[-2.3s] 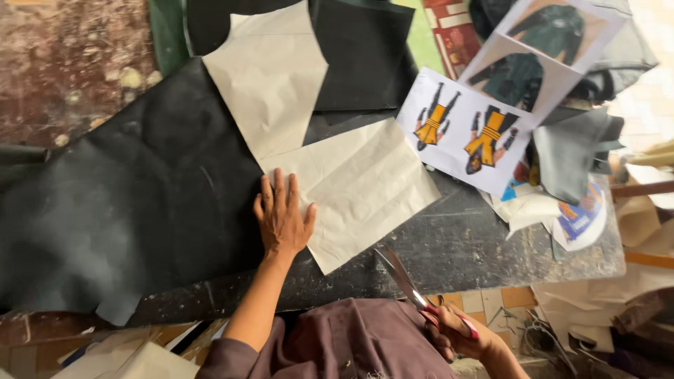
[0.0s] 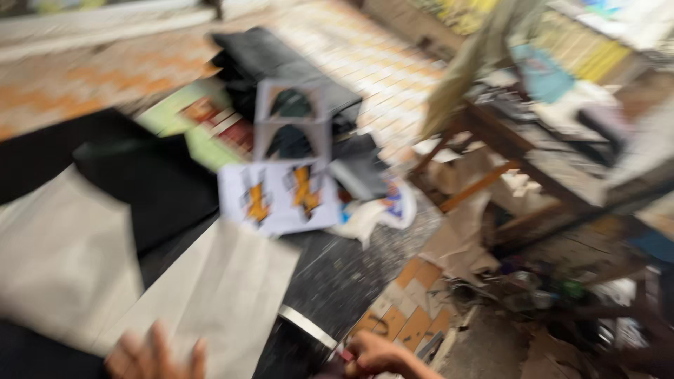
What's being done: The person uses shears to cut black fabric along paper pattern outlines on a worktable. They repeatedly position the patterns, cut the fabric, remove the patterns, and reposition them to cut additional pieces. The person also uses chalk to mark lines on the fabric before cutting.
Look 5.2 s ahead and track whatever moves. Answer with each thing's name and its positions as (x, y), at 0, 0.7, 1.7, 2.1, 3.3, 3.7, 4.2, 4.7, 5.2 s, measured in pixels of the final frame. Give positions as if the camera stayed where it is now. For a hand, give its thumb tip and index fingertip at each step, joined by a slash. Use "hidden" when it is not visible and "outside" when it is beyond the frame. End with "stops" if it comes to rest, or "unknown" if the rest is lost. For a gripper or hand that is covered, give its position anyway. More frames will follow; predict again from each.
red-handled shears: (329, 342) (327, 338) (325, 338) (324, 339) (284, 320) (266, 311) (255, 307) (243, 308) (237, 305)
long paper pattern: (79, 279) (109, 287) (113, 296) (113, 297) (104, 296) (106, 296) (109, 291) (109, 295) (101, 290)
left hand: (206, 337)/(160, 318) (216, 327)/(167, 312) (218, 327)/(167, 313) (218, 329)/(167, 314) (196, 331)/(162, 318) stops
right hand: (353, 366)/(353, 365) (324, 361)/(344, 364) (319, 362)/(342, 361) (321, 368)/(345, 363) (270, 352)/(298, 352) (255, 342)/(288, 344) (240, 336)/(273, 340) (222, 335)/(256, 341) (221, 333)/(259, 339)

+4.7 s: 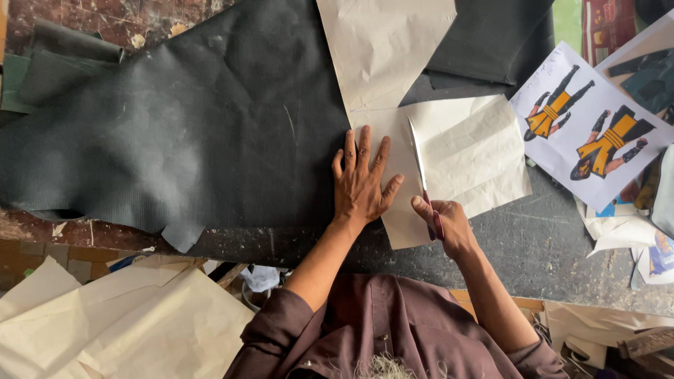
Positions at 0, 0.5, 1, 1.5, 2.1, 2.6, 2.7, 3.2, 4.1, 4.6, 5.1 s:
red-handled shears: (424, 189) (421, 182) (418, 177) (461, 217) (530, 240) (520, 240) stops
long paper pattern: (377, 84) (376, 75) (380, 70) (383, 50) (365, 56) (433, 5) outside (571, 19) (483, 49) stops
square paper pattern: (469, 155) (469, 155) (469, 155) (469, 155) (469, 155) (469, 155) (469, 155) (469, 155) (474, 164) (446, 170) (417, 197)
left hand: (399, 172)/(383, 135) (400, 174)/(383, 135) (401, 172)/(383, 134) (393, 166)/(376, 126) (364, 97)/(324, 60) (446, 4)/outside outside (557, 41)/outside (419, 124)/(401, 106) (404, 165)/(386, 148) (369, 201)/(359, 174)
right hand: (414, 197)/(417, 224) (411, 195)/(420, 225) (407, 188)/(410, 211) (447, 246)/(453, 257) (536, 213)/(559, 201) (547, 183)/(576, 164) (558, 183)/(585, 166) (583, 194)/(589, 185) (536, 173)/(535, 164) (463, 194)/(472, 166) (474, 212)/(479, 191)

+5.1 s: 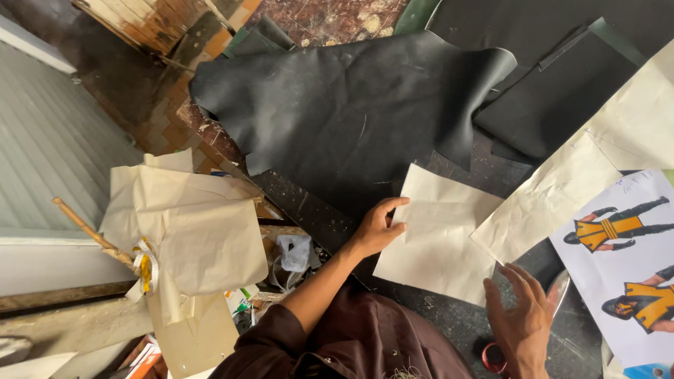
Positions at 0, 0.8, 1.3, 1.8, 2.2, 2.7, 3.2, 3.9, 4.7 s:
long paper pattern: (611, 142) (611, 142) (611, 142) (611, 142) (611, 142) (611, 142) (611, 142) (611, 142) (593, 166)
square paper pattern: (437, 234) (475, 264) (466, 290) (484, 306) (465, 277) (397, 220) (372, 174) (382, 177) (379, 183)
large black fabric piece: (342, 116) (342, 116) (314, 113) (295, 142) (280, 127) (245, 111) stops
left hand: (403, 226)/(407, 201) (333, 223)/(352, 196) (336, 201)/(340, 201) (277, 225)/(279, 228) (363, 207)/(373, 214) (341, 131)/(367, 140) (342, 163)/(351, 137) (365, 151)/(372, 135) (360, 158)/(366, 142)
right hand: (489, 283)/(505, 268) (479, 301)/(500, 297) (476, 314)/(501, 325) (503, 334)/(529, 341) (497, 289)/(527, 286) (422, 213)/(437, 198) (389, 195)/(411, 197) (395, 206)/(421, 201) (506, 229)/(534, 223)

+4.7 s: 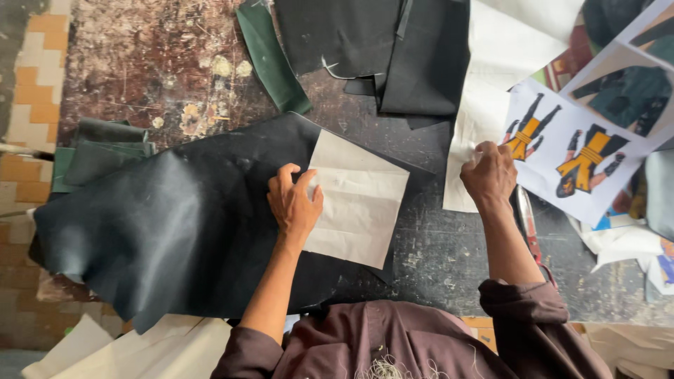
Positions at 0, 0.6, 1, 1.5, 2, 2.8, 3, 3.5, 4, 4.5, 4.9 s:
long paper pattern: (495, 74) (489, 66) (419, 100) (360, 104) (266, 100) (284, 94) (275, 90) (287, 113) stops
square paper pattern: (353, 200) (351, 202) (329, 195) (329, 195) (329, 195) (329, 195) (329, 195) (333, 203) (335, 199) stops
left hand: (319, 190)/(315, 172) (330, 182)/(319, 166) (338, 111)/(339, 102) (274, 153)/(285, 132) (232, 202)/(223, 161) (245, 187)/(234, 164) (247, 190)/(237, 169) (277, 197)/(270, 179) (294, 191)/(276, 172) (310, 190)/(297, 169) (363, 210)/(356, 172)
right hand: (470, 163)/(486, 145) (472, 142)/(485, 133) (380, 168)/(376, 153) (441, 110)/(430, 121) (352, 83)/(353, 82) (376, 86)/(384, 70) (394, 138)/(398, 130) (381, 206)/(397, 194) (376, 211)/(397, 193) (375, 209)/(395, 191) (376, 205)/(395, 188)

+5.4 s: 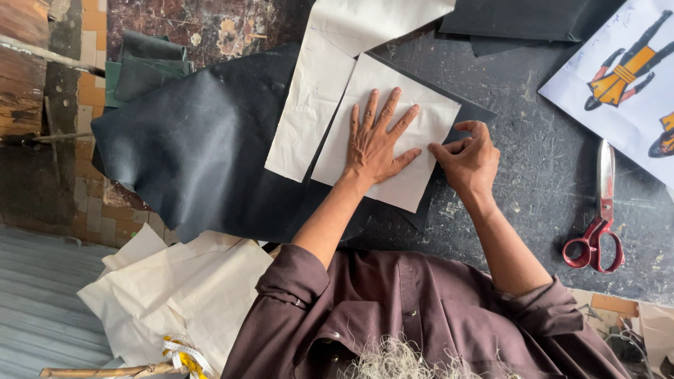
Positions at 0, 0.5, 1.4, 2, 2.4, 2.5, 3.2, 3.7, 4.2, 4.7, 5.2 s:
square paper pattern: (388, 132) (387, 133) (384, 131) (385, 131) (383, 132) (383, 131) (388, 133) (377, 133) (364, 131) (361, 138) (358, 143)
yellow costume printout: (627, 89) (627, 89) (627, 89) (627, 89) (627, 89) (627, 89) (627, 89) (627, 89) (627, 89) outside (595, 23)
white tailor's chalk: hidden hidden hidden hidden hidden hidden hidden hidden hidden (651, 152) (602, 149)
left hand: (418, 151)/(416, 105) (421, 152)/(419, 104) (419, 155)/(416, 105) (420, 155)/(416, 106) (420, 156)/(416, 106) (419, 156)/(416, 107) (425, 159)/(423, 109) (423, 151)/(417, 104) (413, 150)/(408, 102) (406, 164)/(405, 116) (396, 173)/(392, 124)
right hand: (435, 146)/(460, 129) (455, 147)/(470, 135) (416, 186)/(430, 158) (416, 190)/(430, 162) (415, 192)/(429, 163) (415, 191)/(429, 163) (418, 190)/(432, 164) outside outside outside (587, 146)/(602, 135)

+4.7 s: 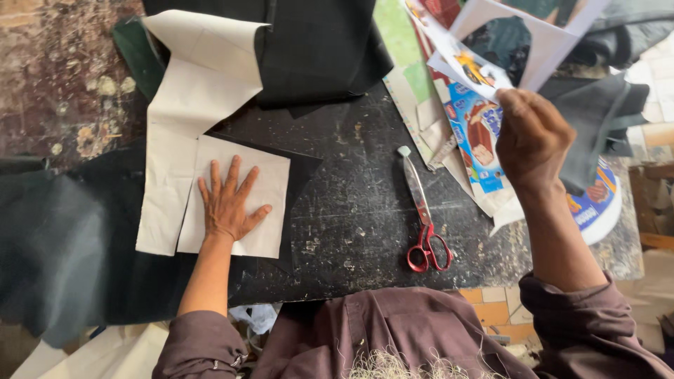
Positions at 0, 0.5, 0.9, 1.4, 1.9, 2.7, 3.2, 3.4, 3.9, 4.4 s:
square paper pattern: (237, 198) (225, 208) (220, 211) (216, 206) (227, 199) (234, 196) stops
yellow costume printout: (463, 58) (361, 84) stops
white tailor's chalk: (404, 151) (393, 156) (343, 181) (213, 281) (197, 277) (169, 274) (173, 275) (188, 274) (192, 271) (232, 269)
left hand: (272, 209)/(257, 170) (262, 220)/(243, 180) (261, 223)/(242, 184) (247, 225)/(235, 184) (199, 236)/(234, 185) (194, 193)/(239, 180) (196, 197)/(240, 179) stops
right hand: (509, 111)/(500, 103) (395, 156)/(401, 145) (359, 176)/(355, 176) (227, 273)/(220, 265) (212, 271)/(210, 262) (185, 272)/(187, 264) (190, 273)/(188, 266) (207, 271)/(204, 264) (208, 270)/(204, 262) (252, 266)/(250, 260)

